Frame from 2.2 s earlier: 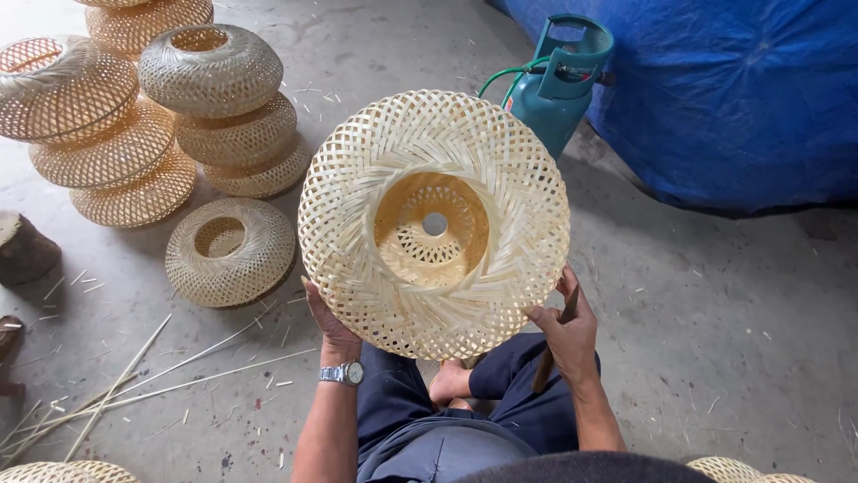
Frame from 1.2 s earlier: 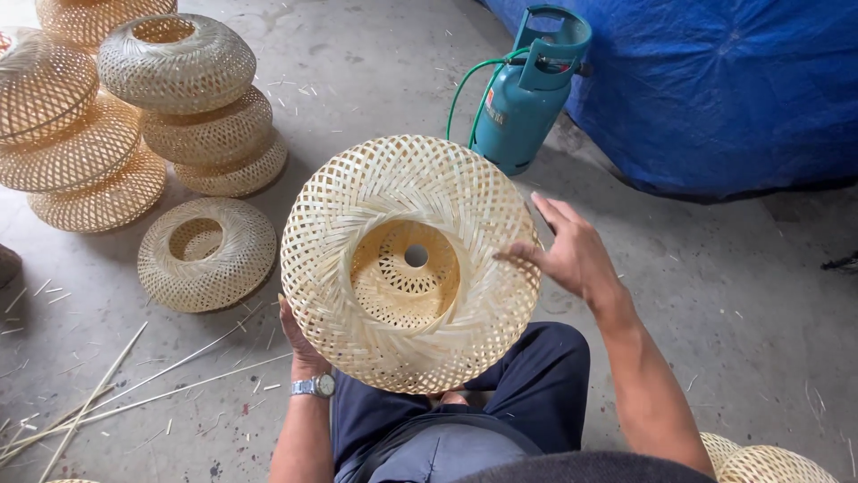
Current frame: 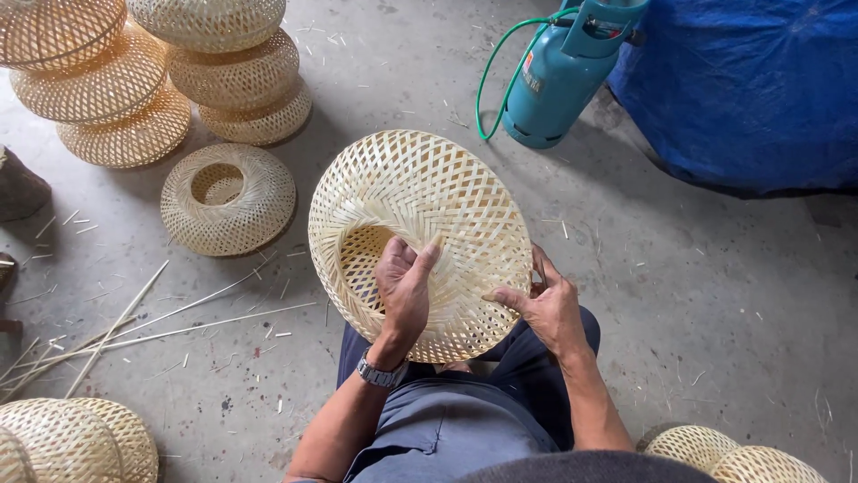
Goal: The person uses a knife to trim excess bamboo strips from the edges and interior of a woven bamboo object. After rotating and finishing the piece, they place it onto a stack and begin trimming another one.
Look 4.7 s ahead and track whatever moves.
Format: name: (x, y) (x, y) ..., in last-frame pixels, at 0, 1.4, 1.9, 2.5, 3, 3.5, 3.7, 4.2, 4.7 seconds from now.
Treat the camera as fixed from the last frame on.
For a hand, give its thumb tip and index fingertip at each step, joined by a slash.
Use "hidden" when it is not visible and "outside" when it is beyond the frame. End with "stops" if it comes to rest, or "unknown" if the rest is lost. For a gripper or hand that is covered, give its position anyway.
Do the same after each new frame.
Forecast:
woven bamboo lampshade: (420, 244) (399, 232) (405, 230) (399, 219) (414, 229) (426, 240) (436, 248) (438, 220) (419, 195)
wooden-handled knife: hidden (573, 278) (585, 267) (600, 249) (598, 238) (598, 234) (599, 245) (669, 224) (525, 297)
left hand: (433, 245)/(428, 237) (435, 243)/(428, 252) (445, 244)/(437, 221) (445, 242)/(444, 210) (451, 257)/(460, 231) (447, 260)/(457, 244) (448, 270)/(459, 256) (457, 239)/(466, 214) (452, 219)/(438, 204)
right hand: (491, 295)/(513, 244) (470, 267)/(453, 228) (479, 264)/(463, 207) (478, 271)/(448, 227) (498, 265)/(461, 256) (497, 269)/(463, 260) (488, 291)/(451, 277) (641, 152)/(638, 157) (494, 272)/(517, 225)

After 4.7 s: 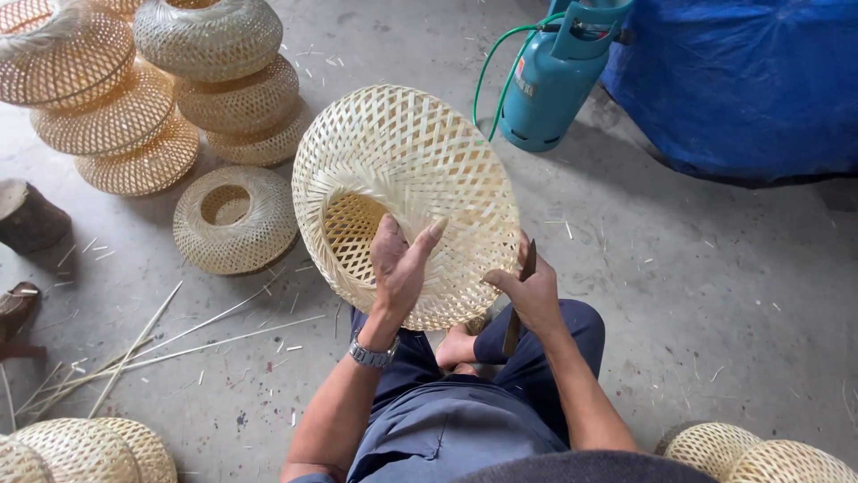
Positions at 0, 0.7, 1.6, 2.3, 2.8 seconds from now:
woven bamboo lampshade: (406, 207) (380, 216) (372, 234) (379, 235) (400, 220)
wooden-handled knife: (520, 298) (525, 293) (502, 288) (506, 297) (507, 313)
left hand: (439, 227)/(425, 214) (413, 241)/(413, 224) (412, 266)/(421, 266) (376, 247)/(374, 250) (395, 219)/(394, 215)
right hand: (487, 275)/(506, 227) (490, 275)/(517, 227) (458, 273)/(471, 226) (466, 279)/(478, 234) (482, 285)/(494, 254)

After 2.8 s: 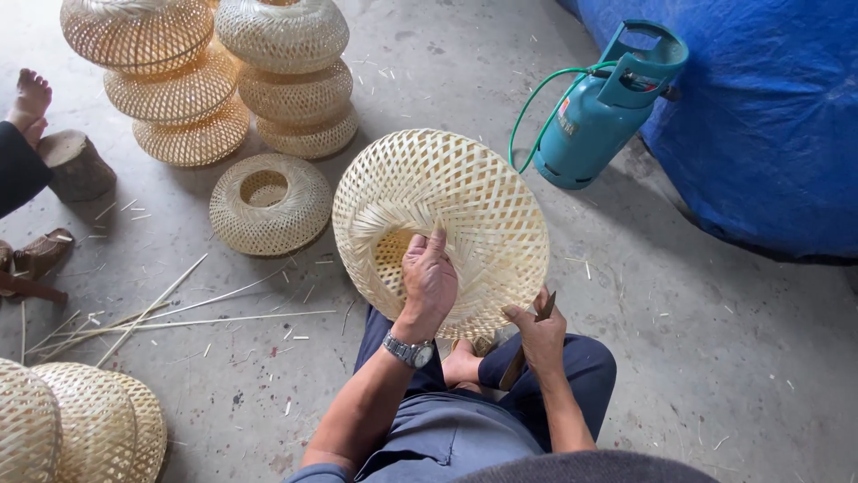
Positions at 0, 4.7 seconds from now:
woven bamboo lampshade: (440, 232) outside
wooden-handled knife: (528, 342) outside
left hand: (437, 230)/(436, 226) (412, 302)/(412, 298)
right hand: (508, 309)/(524, 281) outside

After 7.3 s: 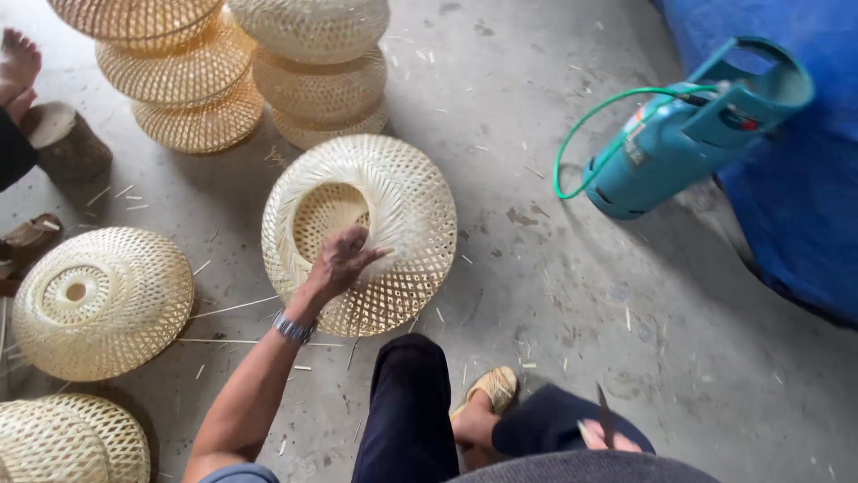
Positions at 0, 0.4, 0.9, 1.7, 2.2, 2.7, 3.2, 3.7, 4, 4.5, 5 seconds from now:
woven bamboo lampshade: (359, 235) (332, 299) (307, 310) (302, 312) (292, 317) (293, 313) (319, 295) (319, 301) (323, 306) (317, 302) (285, 311)
wooden-handled knife: hidden (470, 345) (440, 355) (424, 317) (412, 324) (425, 323) (489, 310) (470, 316) (443, 323) (475, 299) (414, 326)
left hand: (385, 251)/(355, 255) (391, 353)/(367, 352) (344, 333)/(334, 313) (330, 347)/(324, 316) (318, 334)/(329, 313) (323, 329)/(320, 307) (321, 322)/(319, 296) (334, 332)/(332, 305) (344, 335)/(342, 312) (347, 339)/(344, 308) (358, 341)/(347, 310)

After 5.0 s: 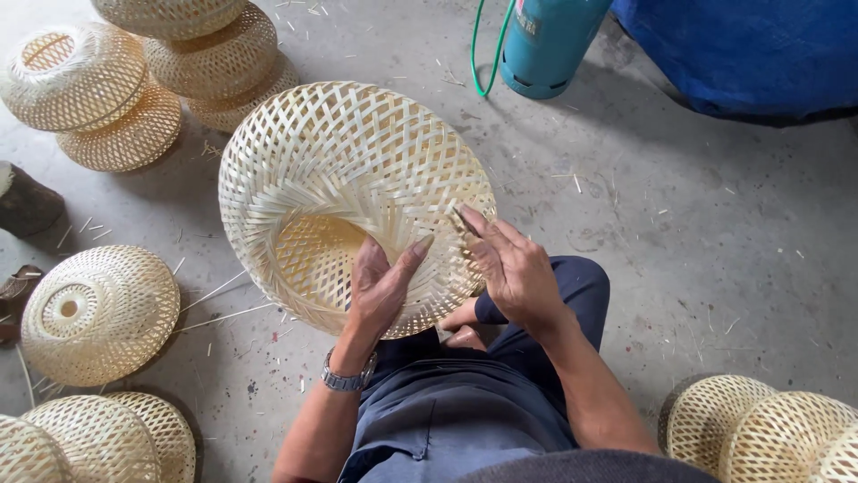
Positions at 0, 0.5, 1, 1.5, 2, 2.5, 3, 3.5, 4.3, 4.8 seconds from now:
woven bamboo lampshade: (357, 209) (283, 200) (346, 213) (356, 217) (363, 219) (365, 223) (408, 208) (403, 198) (385, 196) (358, 192)
wooden-handled knife: (483, 239) (509, 273) (520, 276) (511, 250) (458, 257) (460, 258) (514, 253) (526, 243) (522, 225) (479, 239)
left hand: (423, 246)/(416, 217) (416, 243)/(414, 232) (417, 250)/(415, 227) (415, 254)/(412, 226) (419, 262)/(416, 244) (416, 263)/(412, 249) (417, 221)/(414, 198) (420, 220)/(413, 200) (425, 236)/(411, 215) (425, 237)/(406, 222)
right hand: (473, 244)/(466, 208) (444, 262)/(443, 208) (442, 315)/(440, 223) (500, 238)/(498, 202) (434, 294)/(422, 254) (430, 268)/(435, 237) (485, 244)/(491, 227) (488, 243)/(507, 211) (500, 230)/(524, 181) (467, 250)/(476, 194)

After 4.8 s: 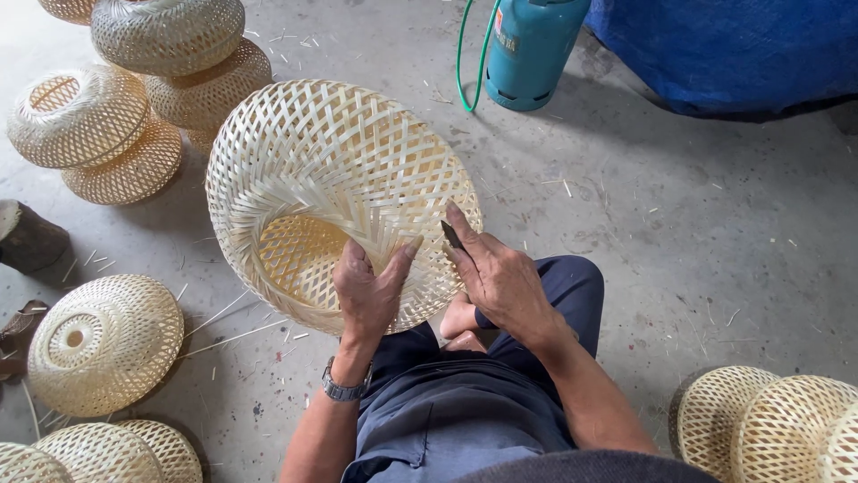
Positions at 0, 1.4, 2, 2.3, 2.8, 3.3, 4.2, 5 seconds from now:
woven bamboo lampshade: (343, 207) (367, 220) (374, 222) (385, 221) (355, 202) (354, 214) (357, 222) (382, 228)
wooden-handled knife: (463, 246) (473, 259) (562, 290) (600, 304) (485, 246) (486, 246) (492, 233) (582, 256)
left hand: (411, 247)/(392, 233) (423, 252)/(407, 234) (424, 249)/(411, 233) (419, 249)/(409, 229) (427, 253)/(406, 235) (422, 251)/(403, 236) (414, 254)/(395, 236) (414, 266)/(415, 231)
right hand: (452, 257)/(456, 202) (460, 259)/(455, 220) (573, 214)/(584, 181) (616, 218)/(637, 197) (472, 257)/(486, 199) (478, 253)/(483, 208) (485, 236)/(487, 187) (477, 281)/(438, 245)

